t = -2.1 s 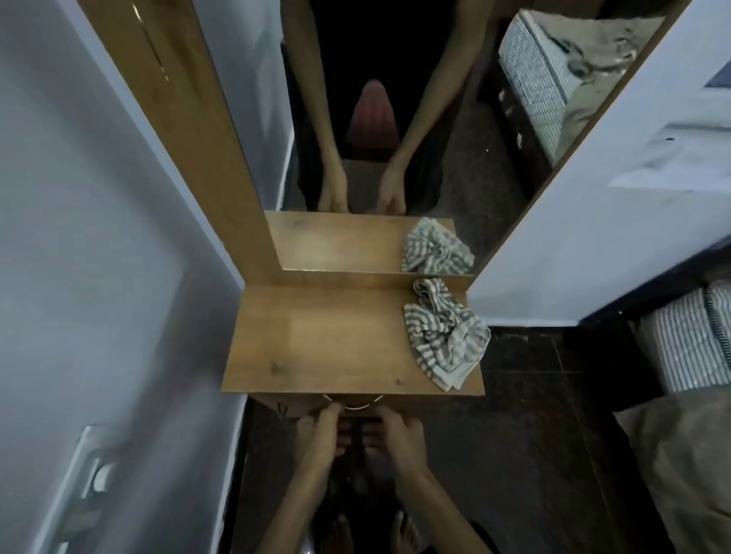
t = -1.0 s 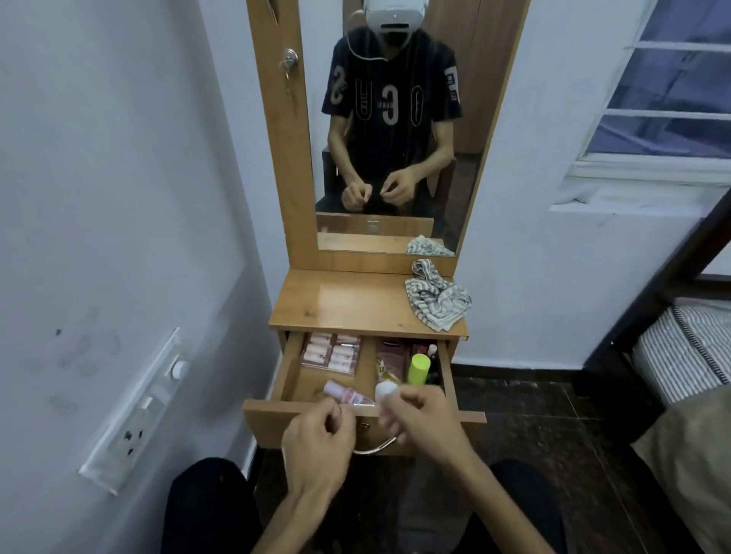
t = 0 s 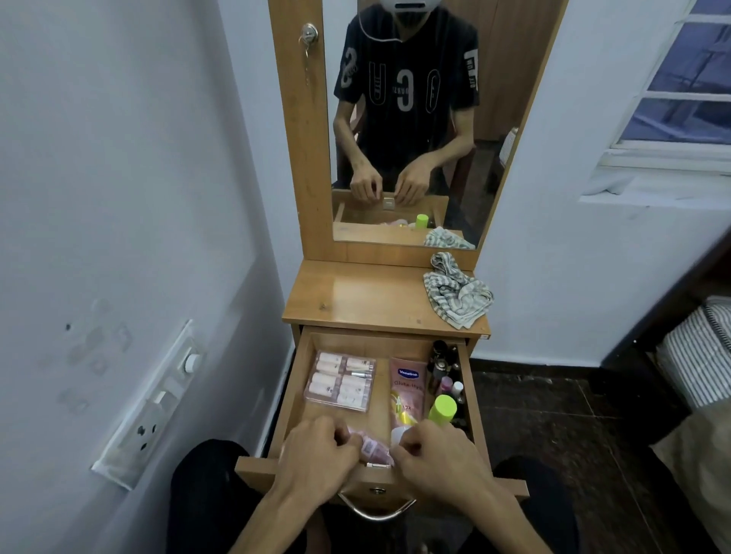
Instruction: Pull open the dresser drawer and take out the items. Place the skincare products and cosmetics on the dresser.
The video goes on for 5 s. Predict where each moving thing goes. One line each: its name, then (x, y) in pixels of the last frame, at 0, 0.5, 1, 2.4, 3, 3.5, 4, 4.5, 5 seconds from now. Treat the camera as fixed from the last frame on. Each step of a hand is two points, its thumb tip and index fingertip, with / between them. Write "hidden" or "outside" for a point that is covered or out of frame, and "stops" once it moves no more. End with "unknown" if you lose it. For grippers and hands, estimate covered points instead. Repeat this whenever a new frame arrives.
clear box of pink press-on nails: (340, 380) (342, 362) (337, 355) (323, 268) (330, 271) stops
pink Vaseline tube: (407, 396) (407, 396) (407, 396) (407, 396) (407, 396) (405, 376) (372, 378) (302, 254) (292, 261)
small pink bottle with pale cap: (371, 449) (371, 449) (371, 449) (371, 449) (371, 449) (361, 430) (317, 399) (272, 317) (283, 306)
left hand: (357, 427)/(346, 444) (346, 403)/(337, 365) (332, 393)/(335, 360) (307, 286)/(301, 269) (345, 340)/(347, 338) (343, 432)/(353, 426) (318, 399)/(326, 384) (279, 322)/(280, 301) (288, 311)/(284, 289)
right hand: (391, 444)/(403, 464) (349, 382)/(352, 392) (354, 373)/(355, 373) (342, 271)/(349, 275) (378, 331)/(382, 342) (389, 414)/(407, 378) (364, 409)/(386, 383) (293, 293)/(306, 270) (289, 304)/(301, 279)

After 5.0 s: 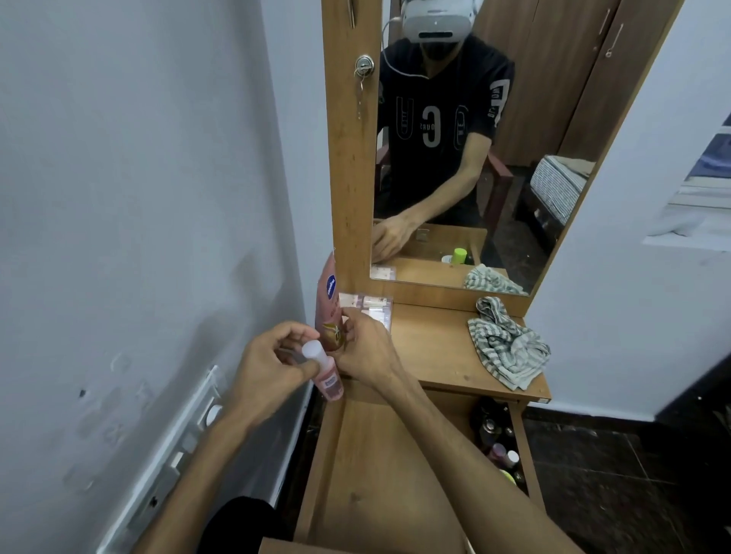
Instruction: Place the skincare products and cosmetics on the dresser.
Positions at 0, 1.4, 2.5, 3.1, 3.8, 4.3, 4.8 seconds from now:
small pink bottle with pale cap: (323, 370) (352, 324) stops
lime green bottle: hidden hidden (496, 495) (488, 485) (381, 334) (371, 332) (371, 332)
round white jar: (485, 540) (485, 540) (490, 540) (485, 540) (426, 502) (362, 390) (378, 380)
left hand: (322, 365)/(319, 340) (330, 352)/(304, 328) (500, 547)/(475, 485) (487, 550)/(465, 518) (426, 509)/(421, 464) (383, 405)/(359, 367) (400, 394)/(373, 358)
right hand: (322, 352)/(335, 322) (361, 350)/(369, 310) (501, 494)/(492, 464) (482, 485)/(482, 463) (378, 326)/(380, 310) (363, 325)/(373, 309) (388, 379)/(392, 374)

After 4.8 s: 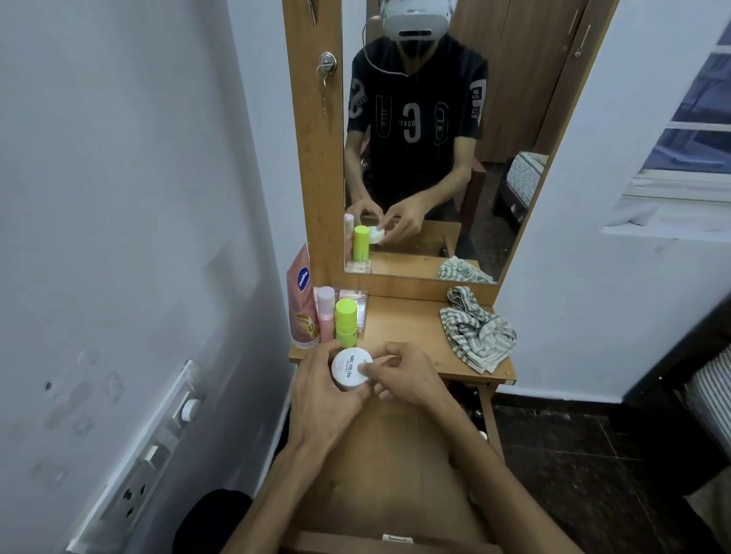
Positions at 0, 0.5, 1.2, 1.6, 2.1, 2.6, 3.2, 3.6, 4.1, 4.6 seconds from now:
round white jar: (352, 368) (373, 341) (384, 336) (382, 302) (388, 303) stops
nail polish with grey cap: hidden hidden hidden hidden hidden hidden (459, 457) (406, 382) (372, 327) (378, 313)
clear nail polish with black cap: hidden hidden hidden hidden hidden hidden (483, 463) (443, 424) (398, 319) (391, 317)
left hand: (372, 380)/(346, 347) (359, 382)/(344, 352) (360, 399)/(353, 374) (364, 378)/(363, 363) (423, 442)/(430, 431) (474, 462)/(465, 447) (462, 458)/(458, 450) (410, 384)/(406, 378) (380, 305)/(376, 306) (378, 304)/(371, 301)
right hand: (361, 367)/(366, 362) (381, 342)/(381, 336) (372, 343)/(384, 321) (389, 317)/(381, 302) (448, 363)/(441, 364) (475, 456)/(485, 445) (477, 454)/(482, 451) (444, 400)/(449, 399) (400, 304)/(399, 306) (387, 299)/(390, 298)

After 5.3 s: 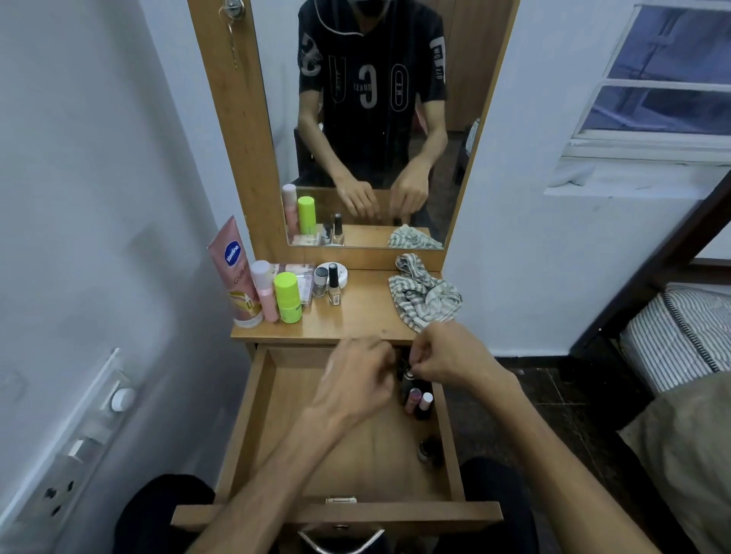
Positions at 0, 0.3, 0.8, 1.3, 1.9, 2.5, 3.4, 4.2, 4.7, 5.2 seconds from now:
red nail polish with pink cap: (412, 400) (413, 398) (387, 396) (325, 300) (316, 291) (316, 288) stops
dark nail polish with white cap: (424, 406) (428, 402) (425, 405) (381, 354) (327, 296) stops
brown nail polish with dark grey cap: hidden hidden hidden hidden hidden hidden (405, 390) (309, 300) stops
orange nail polish with black cap: hidden hidden hidden (419, 393) (419, 393) (419, 393) (423, 392) (352, 314) (344, 300) (344, 299)
left hand: (385, 373)/(389, 365) (418, 389)/(419, 388) (391, 397)/(387, 393) (323, 295)/(322, 293) (323, 271)/(317, 270) (321, 279)/(321, 275) (408, 390)/(406, 377) (310, 303)/(314, 292) (316, 294)/(316, 290) (325, 308)/(329, 300)
right hand: (423, 366)/(417, 369) (422, 396)/(428, 391) (424, 392)/(423, 388) (384, 345)/(387, 340) (332, 290)/(326, 286) (362, 309)/(356, 306) (428, 386)/(427, 379) (361, 302)/(352, 297) (352, 288)/(337, 280) (377, 307)/(371, 302)

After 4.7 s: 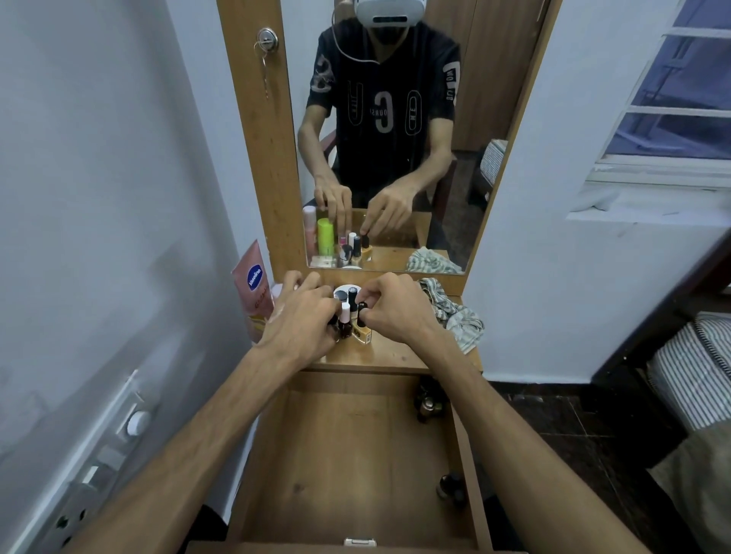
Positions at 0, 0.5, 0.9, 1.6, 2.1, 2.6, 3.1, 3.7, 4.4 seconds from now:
nail polish with shiny silver cap: (426, 408) (426, 408) (426, 408) (429, 409) (378, 395) (335, 342) (338, 339) stops
green nail polish with black cap: hidden hidden hidden (442, 397) (421, 405) (359, 344) (354, 336) stops
left hand: (335, 319)/(334, 314) (344, 335)/(349, 326) (419, 417)/(414, 406) (436, 409)/(428, 395) (385, 399)/(385, 385) (337, 347)/(344, 329) (333, 343)/(344, 324) (380, 399)/(382, 391) (434, 398)/(424, 382)
right hand: (371, 314)/(356, 305) (397, 335)/(391, 329) (447, 405)/(442, 388) (444, 392)/(444, 390) (426, 394)/(430, 392) (359, 332)/(355, 325) (357, 329)/(347, 311) (436, 421)/(437, 418) (451, 478)/(459, 474)

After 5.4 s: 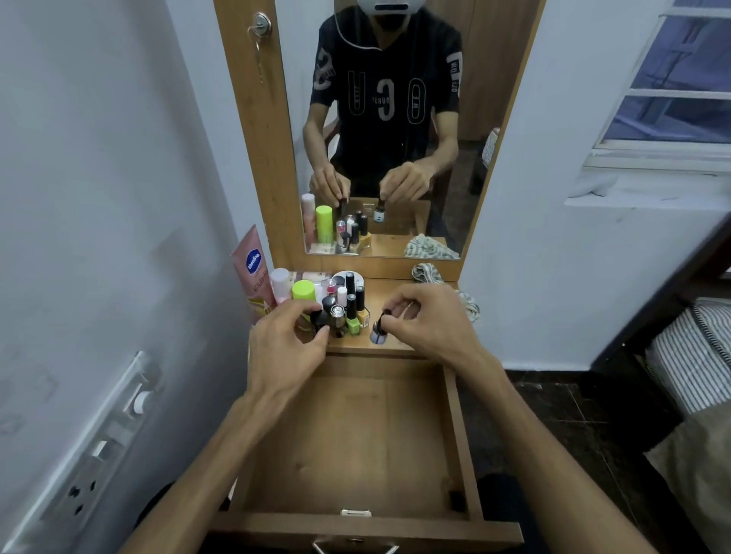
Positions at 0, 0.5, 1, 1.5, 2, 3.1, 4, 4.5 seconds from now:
small lip gloss with black cap: (456, 493) (456, 493) (456, 493) hidden hidden (370, 363) (353, 330) (353, 329)
left hand: (326, 329)/(320, 307) (327, 317)/(323, 301) (325, 325)/(320, 302) (372, 414)/(376, 401) (361, 422)/(366, 409) (354, 421)/(359, 408) (354, 423)/(356, 411) (353, 420)/(358, 415)
right hand: (381, 320)/(384, 318) (365, 307)/(368, 307) (398, 365)/(399, 364) (435, 466)/(434, 455) (438, 469)/(429, 455) (367, 370)/(370, 365) (353, 344)/(361, 333) (404, 293)/(425, 268)

